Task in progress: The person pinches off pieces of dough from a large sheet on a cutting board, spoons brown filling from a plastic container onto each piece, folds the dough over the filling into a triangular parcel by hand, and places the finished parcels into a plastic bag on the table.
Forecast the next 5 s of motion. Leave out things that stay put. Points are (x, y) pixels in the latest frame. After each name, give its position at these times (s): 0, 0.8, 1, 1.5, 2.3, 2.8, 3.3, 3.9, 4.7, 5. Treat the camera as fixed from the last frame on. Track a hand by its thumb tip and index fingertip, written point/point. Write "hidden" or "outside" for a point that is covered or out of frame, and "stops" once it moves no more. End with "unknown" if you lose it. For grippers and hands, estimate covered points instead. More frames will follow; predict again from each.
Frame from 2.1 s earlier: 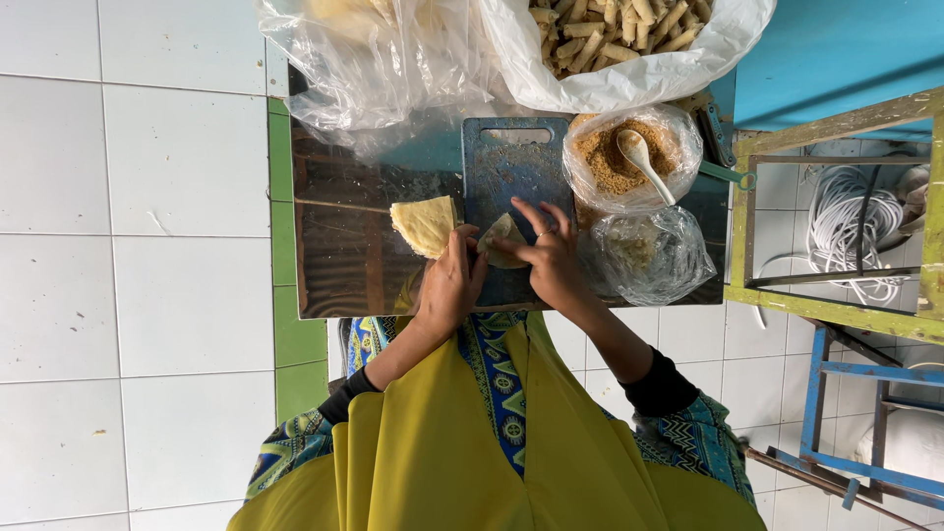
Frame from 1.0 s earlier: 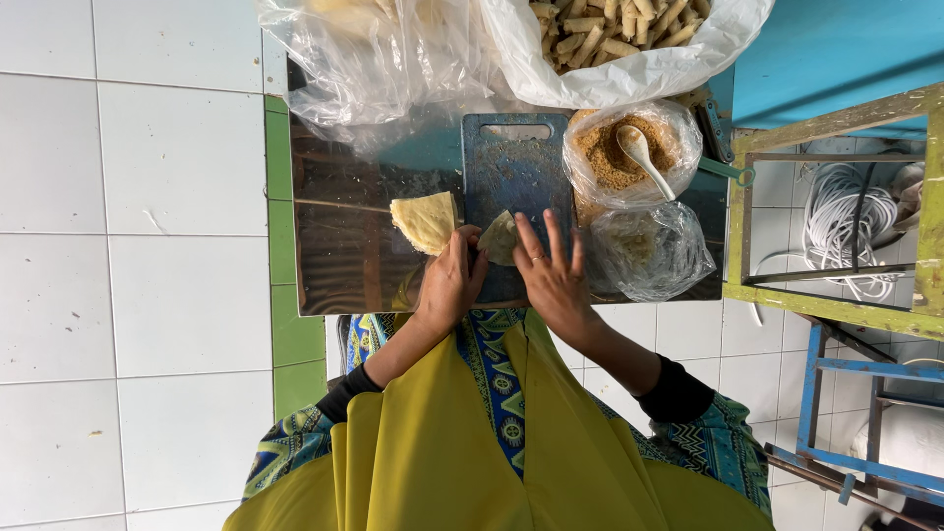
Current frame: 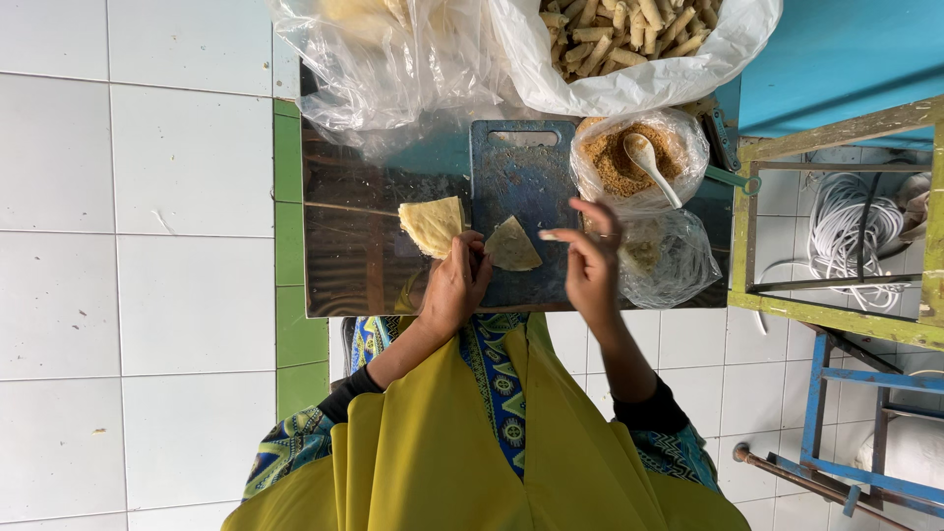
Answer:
white plastic spoon: (649, 165) (649, 165) (649, 165) (649, 165) (649, 165) (646, 162) (641, 176) (636, 171) (543, 249) (531, 253)
right hand: (574, 236)/(547, 234) (612, 271)/(624, 271) (602, 288)/(641, 256) (491, 313)/(513, 262) (545, 275)/(546, 252) (665, 191)/(672, 181) (667, 192)/(668, 185) (669, 187)/(667, 180) (581, 260)/(575, 251) (562, 271)/(561, 263)

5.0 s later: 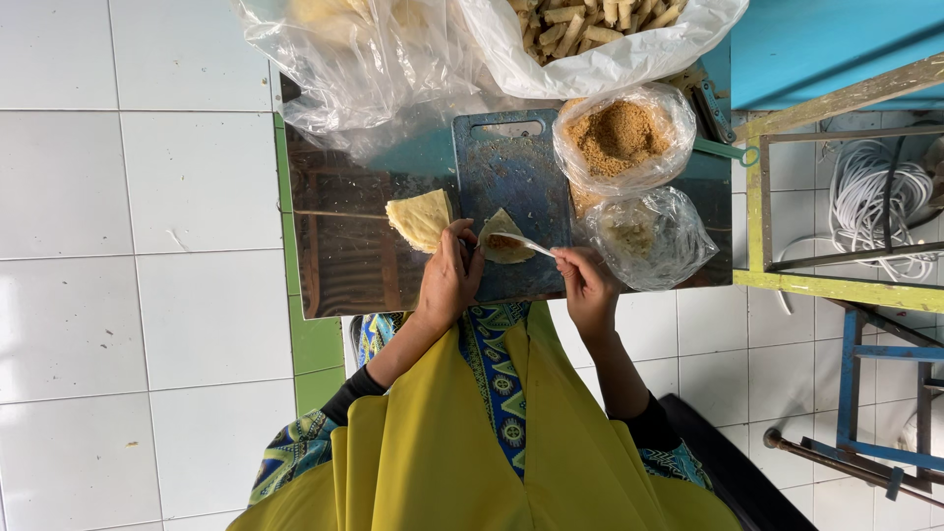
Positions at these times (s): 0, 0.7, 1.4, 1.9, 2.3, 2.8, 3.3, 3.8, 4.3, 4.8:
white plastic spoon: (527, 243) (631, 171) (633, 136) stops
triangular dough wrapper: (504, 239) (508, 240) (500, 238) (501, 233) (500, 236) (501, 231) (501, 228) (500, 219) (509, 210) hidden
left hand: (479, 250)/(467, 220) (482, 254)/(471, 223) (480, 262)/(488, 250) (488, 244)/(490, 238) (488, 258)/(492, 244) (495, 235)/(486, 232) (492, 230)/(482, 232) (483, 260)/(469, 242) (414, 232)/(392, 204) (400, 226)/(396, 199)
right hand: (560, 259)/(559, 251) (656, 214)/(660, 203) (508, 261)/(513, 248) (507, 244)/(512, 234) (516, 260)/(510, 244) (514, 243)/(516, 233) (510, 236)/(520, 230) (521, 238)/(510, 199) (525, 221)/(515, 200) (590, 66)/(597, 32)

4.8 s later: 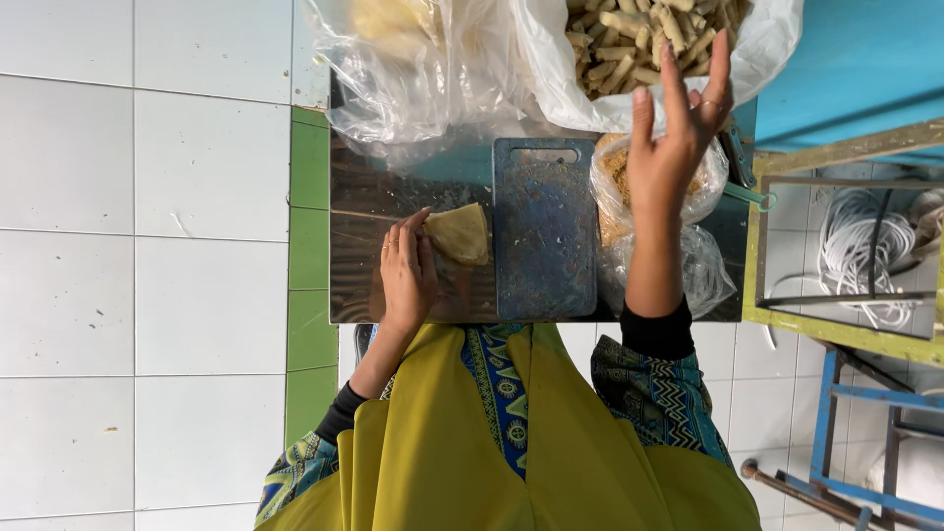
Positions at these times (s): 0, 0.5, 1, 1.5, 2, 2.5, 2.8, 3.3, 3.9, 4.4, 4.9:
triangular dough wrapper: hidden (452, 226) (538, 201) (526, 268) stops
left hand: (425, 237)/(425, 210) (433, 240)/(421, 215) (428, 239)/(427, 216) (561, 315)/(567, 283) (602, 279)/(609, 257) (605, 299)/(605, 270) (609, 307)/(605, 277) (505, 275)/(509, 257) stops
right hand: (632, 104)/(644, 74) (456, 245)/(457, 234) (568, 199)/(560, 196) (649, 275)/(640, 265) (641, 290)/(630, 265) (656, 300)/(641, 283) (664, 298)/(648, 281) (563, 259)/(533, 254) (533, 284)/(543, 250) (545, 282)/(549, 243) (531, 295)/(548, 256)

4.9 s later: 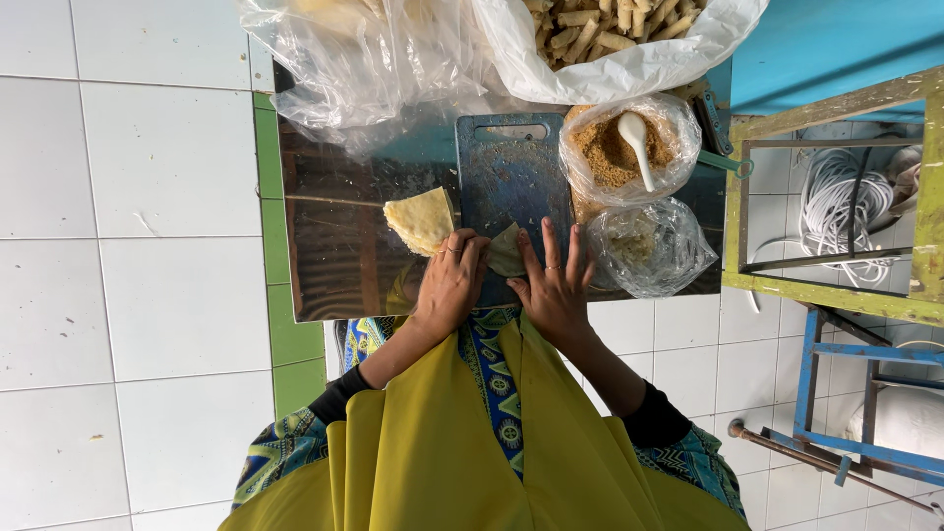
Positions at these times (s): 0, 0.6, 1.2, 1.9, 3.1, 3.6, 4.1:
white plastic spoon: (637, 145) (637, 145) (634, 143) (639, 156) (532, 264) (611, 223) (657, 152)
left hand: (486, 257)/(484, 240) (484, 260)/(482, 243) (481, 259)/(479, 252) (490, 260)/(484, 253) (493, 267)/(485, 233) (487, 267)/(483, 237) (487, 277)/(490, 240)
right hand: (509, 277)/(524, 236) (519, 294)/(509, 276) (638, 192)/(641, 173) (659, 171)/(662, 164) (557, 286)/(559, 278) (631, 252)/(635, 249) (528, 264)/(544, 255)

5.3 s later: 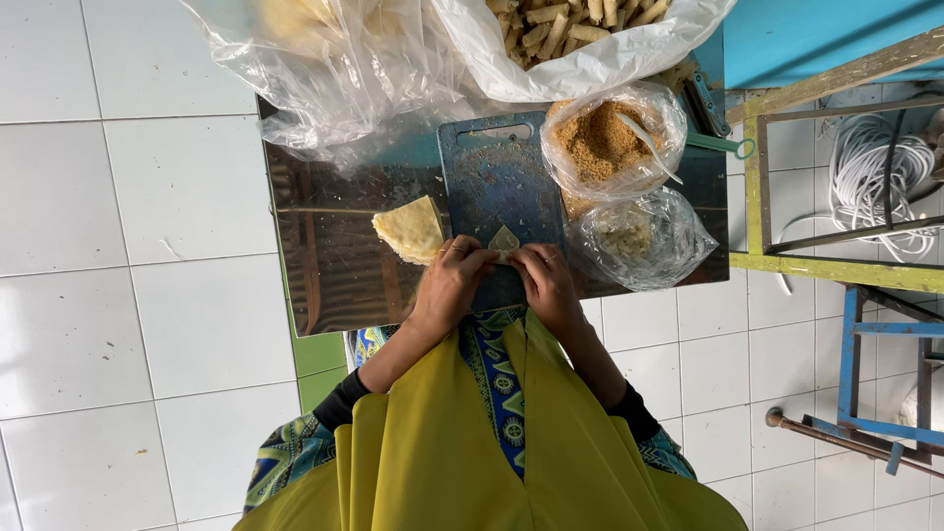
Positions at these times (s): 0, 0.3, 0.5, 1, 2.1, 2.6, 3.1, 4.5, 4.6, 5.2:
triangular dough wrapper: hidden hidden hidden hidden hidden (411, 219) (442, 205) (505, 245) stops
left hand: (485, 268)/(492, 255) (493, 253)/(489, 250) (492, 249)/(485, 245) (494, 242)/(491, 236) (397, 244)/(374, 209) (408, 250)/(381, 210) (413, 238)/(381, 208) (606, 271)/(620, 261) (601, 272)/(615, 261) (483, 245)/(472, 230)
right hand: (515, 267)/(514, 254) (512, 257)/(520, 253) (515, 255)/(521, 246) (516, 247)/(519, 237) (608, 74)/(610, 50) (413, 236)/(414, 226) (448, 200)/(445, 193) (627, 267)/(615, 244) (626, 266)/(613, 247) (590, 262)/(572, 249)

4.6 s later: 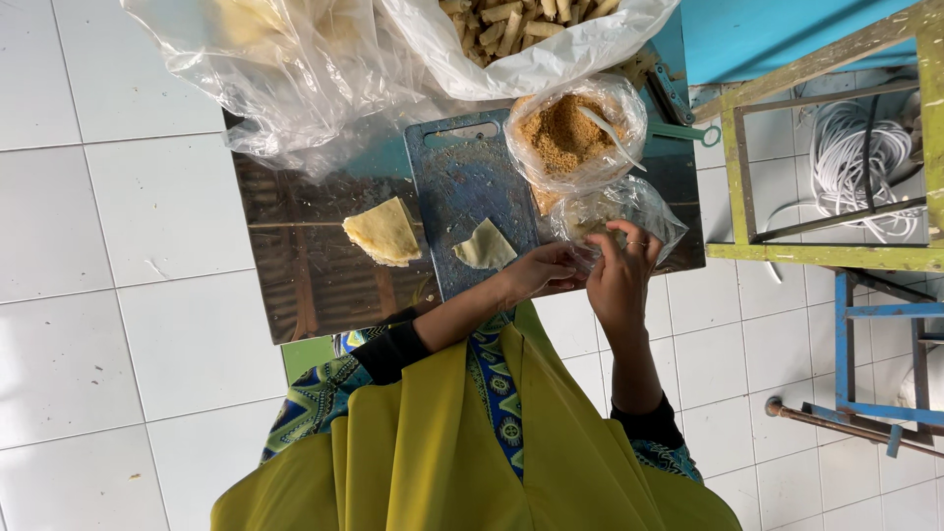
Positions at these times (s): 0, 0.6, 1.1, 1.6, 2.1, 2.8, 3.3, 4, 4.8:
left hand: (582, 268)/(595, 257) (461, 246)/(449, 232) (477, 249)/(467, 242) (476, 254)/(465, 247) (475, 256)/(465, 248) (587, 254)/(565, 247) (571, 266)/(563, 268) (491, 258)/(481, 237) (473, 254)/(470, 240)
right hand: (605, 260)/(591, 242) (568, 257)/(548, 245) (519, 262)/(493, 233) (574, 261)/(593, 237) (576, 263)/(597, 246) (611, 274)/(600, 247) (607, 277)/(594, 255) (531, 252)/(501, 220) (526, 258)/(507, 227)

